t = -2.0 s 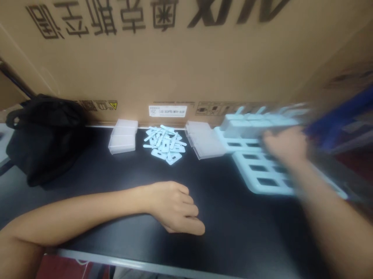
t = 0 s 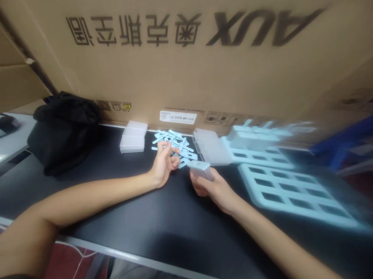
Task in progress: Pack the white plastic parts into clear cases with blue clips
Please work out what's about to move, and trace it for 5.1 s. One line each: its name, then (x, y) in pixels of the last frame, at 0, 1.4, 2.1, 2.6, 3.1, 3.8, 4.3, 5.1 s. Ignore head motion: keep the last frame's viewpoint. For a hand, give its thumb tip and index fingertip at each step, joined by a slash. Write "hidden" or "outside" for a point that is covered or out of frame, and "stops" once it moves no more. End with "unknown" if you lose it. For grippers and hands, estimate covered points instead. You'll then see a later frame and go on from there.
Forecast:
clear plastic case: (202, 174) (219, 122) (205, 133) hidden hidden hidden hidden hidden
clear plastic case: (262, 141) (262, 141) (262, 141) (262, 141) (262, 141) (268, 139) (290, 140) (197, 174)
blue clip lid with stem: (264, 130) (264, 130) (264, 130) (264, 130) (264, 130) (275, 130) (305, 128) (190, 169)
left hand: (174, 140)/(169, 149) (168, 154)/(184, 147) (187, 166)/(191, 164) (187, 165)/(188, 159) (185, 163)/(185, 153) (186, 162)/(186, 158) (193, 193)/(188, 189) (182, 155)/(178, 159)
right hand: (190, 179)/(196, 180) (211, 125)/(216, 119) (201, 134)/(200, 128) (265, 115)/(272, 106) (256, 147)/(261, 146) (247, 141)/(266, 143) (263, 138)/(288, 138) (195, 178)/(198, 168)

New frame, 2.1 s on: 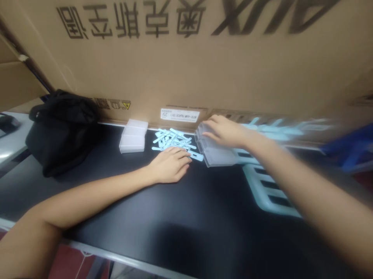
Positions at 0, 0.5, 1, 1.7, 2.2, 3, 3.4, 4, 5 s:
clear plastic case: (269, 141) (269, 141) (269, 141) (274, 139) (298, 140) (198, 177) (214, 163) (222, 161) (200, 159)
blue clip lid with stem: (273, 130) (273, 130) (273, 130) (280, 129) (310, 127) (189, 170) (204, 157) (216, 153) (194, 156)
left hand: (188, 167)/(193, 164) (188, 165)/(190, 159) (186, 163)/(186, 152) (187, 163)/(187, 158) (195, 195)/(189, 191) (183, 156)/(179, 159) (174, 144)/(173, 146) (169, 148)/(173, 147) (182, 176)/(186, 176)
right hand: (203, 133)/(202, 126) (274, 113)/(282, 103) (261, 146)/(266, 145) (252, 139)/(272, 141) (270, 137)/(296, 137) (196, 179)/(199, 169) (209, 163)/(211, 154) (215, 159)/(218, 137) (196, 160)/(199, 141)

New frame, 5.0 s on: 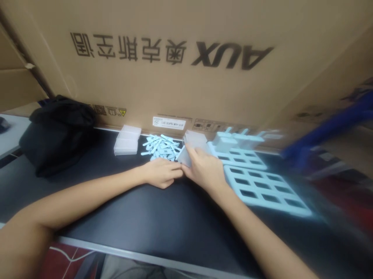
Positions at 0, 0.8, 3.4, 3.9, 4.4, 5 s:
clear plastic case: (186, 157) (219, 145) hidden hidden hidden hidden
clear plastic case: (254, 143) hidden (257, 138) (252, 116) (185, 136) (178, 138)
blue clip lid with stem: (256, 137) (256, 137) (262, 131) (254, 105) (178, 133) hidden
left hand: (172, 176)/(175, 177) (173, 175)/(176, 176) (176, 176)/(172, 175) (179, 179)/(172, 177) (175, 177)/(171, 180) (177, 177)/(171, 177)
right hand: (184, 161)/(187, 145) (208, 146)/(221, 133) (237, 135)/(278, 134) (241, 118)/(243, 114) (176, 140)/(185, 130) (172, 142)/(177, 131)

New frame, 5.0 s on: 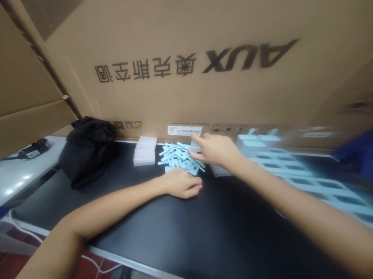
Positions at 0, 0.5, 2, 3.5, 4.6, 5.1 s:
clear plastic case: (197, 146) (228, 139) hidden hidden hidden hidden
clear plastic case: (249, 148) (249, 148) (249, 148) (248, 148) (248, 146) (273, 149)
blue clip lid with stem: (249, 137) (249, 137) (249, 137) (247, 138) (248, 137) (276, 140)
left hand: (200, 187)/(193, 188) (202, 189)/(197, 188) (207, 178)/(208, 172) (204, 177)/(206, 175) (200, 176)/(201, 174) (201, 175)/(202, 174)
right hand: (191, 151)/(195, 139) (217, 137)/(226, 126) (236, 172)/(238, 161) (237, 152)/(253, 158) (239, 150)/(253, 152) (258, 148)/(264, 147)

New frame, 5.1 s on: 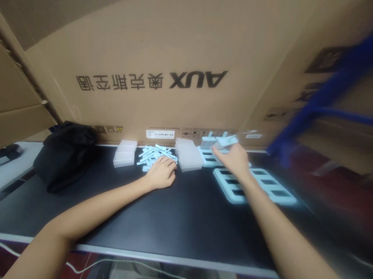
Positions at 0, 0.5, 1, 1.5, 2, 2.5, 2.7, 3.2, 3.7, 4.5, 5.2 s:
clear plastic case: (225, 148) (192, 162) (192, 165) (198, 161) (200, 158) (196, 161) (195, 162) (186, 145) (172, 145) (154, 141) (128, 141)
blue clip lid with stem: (226, 141) (184, 160) (183, 164) (190, 159) (192, 155) (188, 158) (188, 158) (181, 143) (166, 144) hidden hidden
left hand: (174, 172)/(175, 171) (170, 169)/(172, 161) (170, 163)/(168, 163) (163, 160)/(165, 164) (174, 177)/(171, 176) (171, 171)/(170, 171) (174, 173)/(173, 173) (172, 167)/(171, 163) (173, 183)/(169, 183) (169, 186)/(160, 188) unknown
right hand: (214, 147)/(219, 147) (192, 167)/(194, 162) (193, 171)/(194, 166) (197, 168)/(200, 162) (190, 164)/(198, 152) (186, 167)/(192, 151) (185, 167)/(193, 152) (181, 150)/(187, 141) (167, 150)/(172, 141) (155, 147)/(153, 138) (128, 144)/(127, 138)

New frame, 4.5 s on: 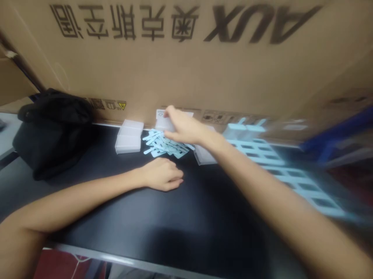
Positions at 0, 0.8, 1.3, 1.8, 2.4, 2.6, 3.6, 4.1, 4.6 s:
clear plastic case: (166, 124) (129, 122) (131, 123) (131, 123) (131, 123) (131, 123) (131, 123) (131, 123) hidden
clear plastic case: (254, 134) (254, 134) hidden hidden (257, 131) (278, 119) (186, 126) (146, 127) (125, 126)
blue clip lid with stem: (255, 127) (255, 127) hidden hidden (259, 123) (281, 109) (179, 124) hidden hidden
right hand: (166, 131)/(163, 119) (130, 125)/(129, 118) (211, 101)/(212, 99) unknown

